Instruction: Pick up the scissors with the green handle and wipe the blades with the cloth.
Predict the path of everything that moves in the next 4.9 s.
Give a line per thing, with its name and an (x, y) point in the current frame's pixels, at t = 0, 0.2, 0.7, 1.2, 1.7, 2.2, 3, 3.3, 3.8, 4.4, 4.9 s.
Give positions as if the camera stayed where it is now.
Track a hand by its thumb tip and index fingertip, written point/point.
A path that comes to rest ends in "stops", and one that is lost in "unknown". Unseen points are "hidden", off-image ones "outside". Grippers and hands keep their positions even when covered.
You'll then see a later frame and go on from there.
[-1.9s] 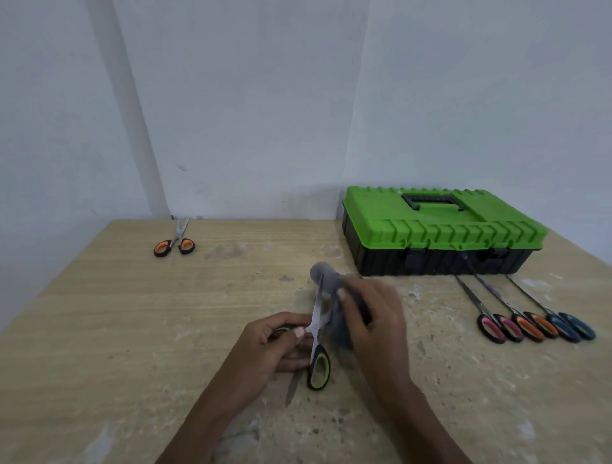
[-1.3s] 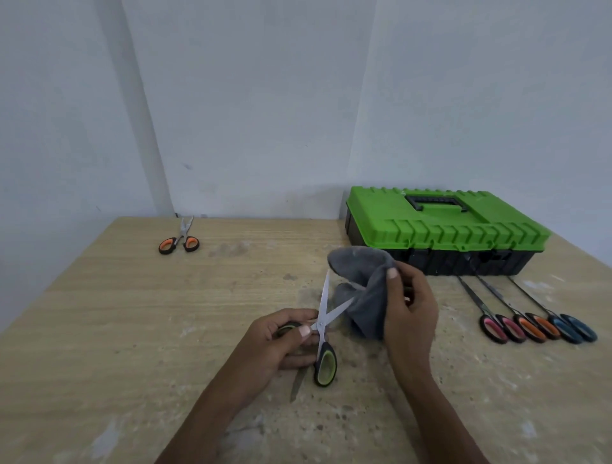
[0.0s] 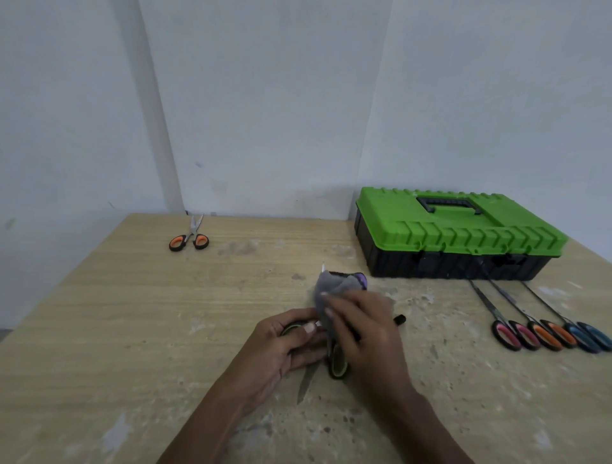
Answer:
green-handled scissors: (324, 328) (325, 327) (304, 326) (288, 334) (288, 332) (288, 329) stops
gray and purple cloth: (342, 292) (348, 301) (364, 304) (331, 304) (343, 292) (319, 290) (306, 280) (313, 292) (321, 290) (319, 285) (320, 284)
left hand: (314, 328)/(325, 315) (313, 330)/(324, 316) (291, 328)/(301, 320) (279, 330)/(288, 327) stops
right hand: (334, 309)/(329, 294) (358, 286)/(351, 276) (383, 286)/(378, 278) (304, 332)/(298, 327) (327, 308)/(318, 308) (295, 314)/(286, 313) (295, 292)/(287, 293) (295, 315)/(287, 313) (301, 312)/(290, 310) (298, 307)/(280, 295) (305, 300)/(283, 289)

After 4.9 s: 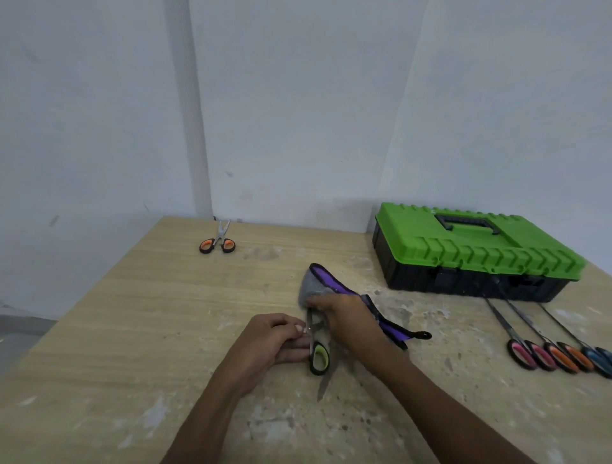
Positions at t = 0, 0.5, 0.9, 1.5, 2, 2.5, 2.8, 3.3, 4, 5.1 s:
green-handled scissors: (310, 328) (303, 307) (303, 306) (309, 310) (305, 315) (308, 311) (311, 304) (305, 297) (304, 306) (310, 315)
gray and purple cloth: (340, 292) (350, 310) (352, 311) (368, 318) (358, 320) (359, 315) (336, 309) (334, 307) (344, 305) (338, 315)
left hand: (301, 329)/(308, 331) (296, 316)/(298, 302) (292, 319)/(301, 304) (296, 311)/(308, 301) (292, 310)/(311, 308) (291, 310)/(306, 307) (292, 305)/(307, 302) (283, 297)/(306, 299) (289, 290)/(312, 302) (314, 318)/(320, 307)
right hand: (325, 306)/(305, 295) (361, 306)/(351, 287) (362, 304)/(351, 287) (321, 327)/(306, 310) (310, 337)/(298, 328) (321, 329)/(306, 323) (345, 307)/(335, 294) (341, 314)/(330, 301) (333, 320)/(320, 307) (351, 308)/(340, 296)

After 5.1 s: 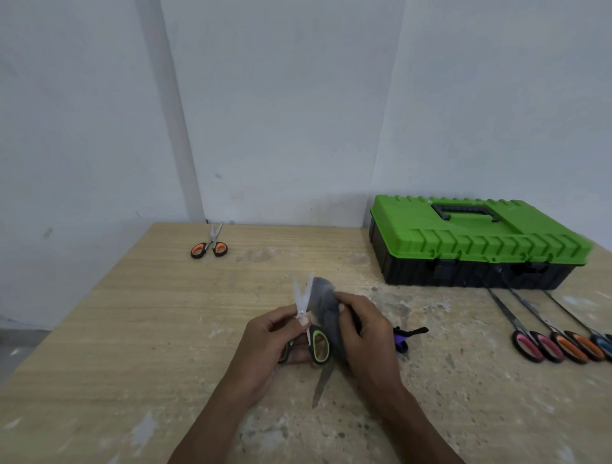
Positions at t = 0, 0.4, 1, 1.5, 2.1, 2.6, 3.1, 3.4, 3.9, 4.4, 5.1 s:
green-handled scissors: (302, 318) (313, 324) stops
gray and purple cloth: (332, 316) (361, 307) (338, 316) (333, 310) (350, 310) (341, 303) (340, 310) (345, 306) (342, 306) (343, 306) (340, 312)
left hand: (306, 321)/(313, 308) (318, 330)/(316, 323) (316, 333)/(313, 325) (316, 331)/(314, 327) (318, 335)/(317, 335) (319, 333)/(322, 330) (317, 331)/(319, 331) stops
right hand: (345, 308)/(333, 296) (384, 294)/(375, 279) (344, 304)/(333, 292) (334, 310)/(324, 295) (362, 294)/(356, 279) (330, 310)/(323, 297) (336, 307)/(328, 296) (325, 318)/(316, 306) (326, 319)/(315, 306) (326, 320)/(317, 309) (349, 302)/(341, 288)

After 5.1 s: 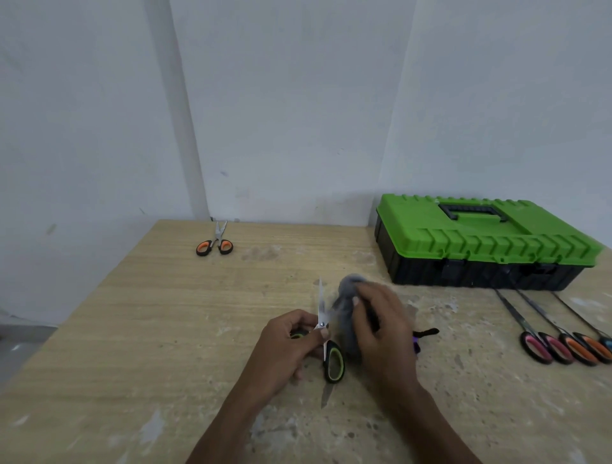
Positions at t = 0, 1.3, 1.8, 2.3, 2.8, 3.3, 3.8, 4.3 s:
green-handled scissors: (321, 326) (325, 329) (315, 317) (315, 315) (315, 319) (315, 323) (310, 313) (321, 300)
gray and purple cloth: (349, 311) (371, 318) (360, 327) (356, 327) (351, 330) (355, 331) (351, 321) (372, 325)
left hand: (325, 328)/(325, 327) (331, 332)/(325, 335) (318, 321)/(318, 317) (321, 319)/(318, 320) (321, 319)/(318, 318) (320, 323)/(320, 325) (315, 314)/(317, 317) (306, 305)/(321, 298)
right hand: (359, 301)/(350, 287) (368, 297)/(355, 289) (369, 307)/(357, 300) (360, 310)/(353, 302) (345, 302)/(342, 300) (330, 309)/(326, 309) (355, 310)/(351, 303) (321, 326)/(318, 317)

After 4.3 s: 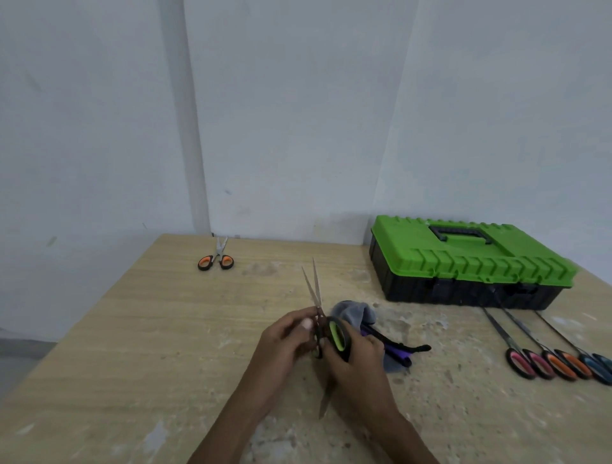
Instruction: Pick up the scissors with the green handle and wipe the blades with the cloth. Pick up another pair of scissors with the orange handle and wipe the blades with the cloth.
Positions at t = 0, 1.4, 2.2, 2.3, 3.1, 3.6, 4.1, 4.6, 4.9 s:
green-handled scissors: (320, 315) (390, 319) (490, 347) (488, 347) (482, 345) stops
gray and purple cloth: (365, 327) (365, 327) (365, 327) (365, 327) (352, 321) (353, 321) (356, 330) stops
orange-handled scissors: (218, 255) (218, 255) (218, 255) (218, 255) (218, 255) (222, 259) (255, 315) (269, 341) (270, 333)
left hand: (306, 319)/(320, 313) (331, 334)/(345, 328) (325, 345)/(335, 335) (327, 344)/(335, 334) (233, 287)/(242, 278) (232, 281)/(228, 273) (264, 357)/(267, 338) (252, 342)/(236, 327) (256, 331)/(249, 333)
right hand: (320, 340)/(317, 331) (385, 348)/(396, 314) (477, 359)/(490, 345) (473, 360)/(489, 344) (313, 338)/(313, 332) (312, 337)/(313, 330) (345, 322)/(341, 305) (340, 327)/(347, 328) (352, 320)/(354, 314)

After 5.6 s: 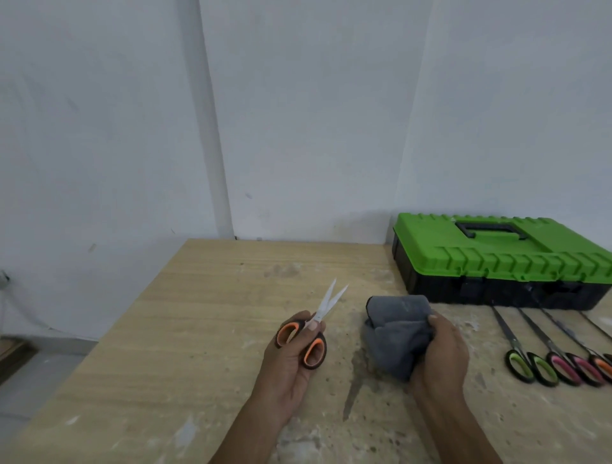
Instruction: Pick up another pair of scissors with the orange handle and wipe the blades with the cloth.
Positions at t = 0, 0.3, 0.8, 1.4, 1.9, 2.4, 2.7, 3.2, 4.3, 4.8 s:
gray and purple cloth: (397, 333) (395, 334) (381, 338) (378, 339) (378, 339) (382, 335) (364, 320) (367, 317) (366, 321) (361, 343)
orange-handled scissors: (314, 322) (313, 323) (315, 319) (316, 319) (318, 318) (317, 322) (318, 320) (322, 322) (334, 329) (336, 333)
left hand: (320, 329)/(314, 318) (320, 330)/(312, 323) (320, 328)/(312, 311) (321, 325)/(319, 318) (317, 321)/(331, 316) (322, 327)/(320, 321) (325, 329)/(328, 322) (326, 330)/(328, 325) (336, 333)/(339, 329) (337, 336)/(343, 331)
right hand: (427, 312)/(423, 312) (420, 312)/(416, 310) (403, 314)/(395, 304) (323, 344)/(329, 349) (331, 334)/(330, 346) (407, 307)/(411, 298) (332, 333)/(325, 310) (346, 337)/(334, 309) (370, 318)/(363, 304) (347, 332)/(348, 328)

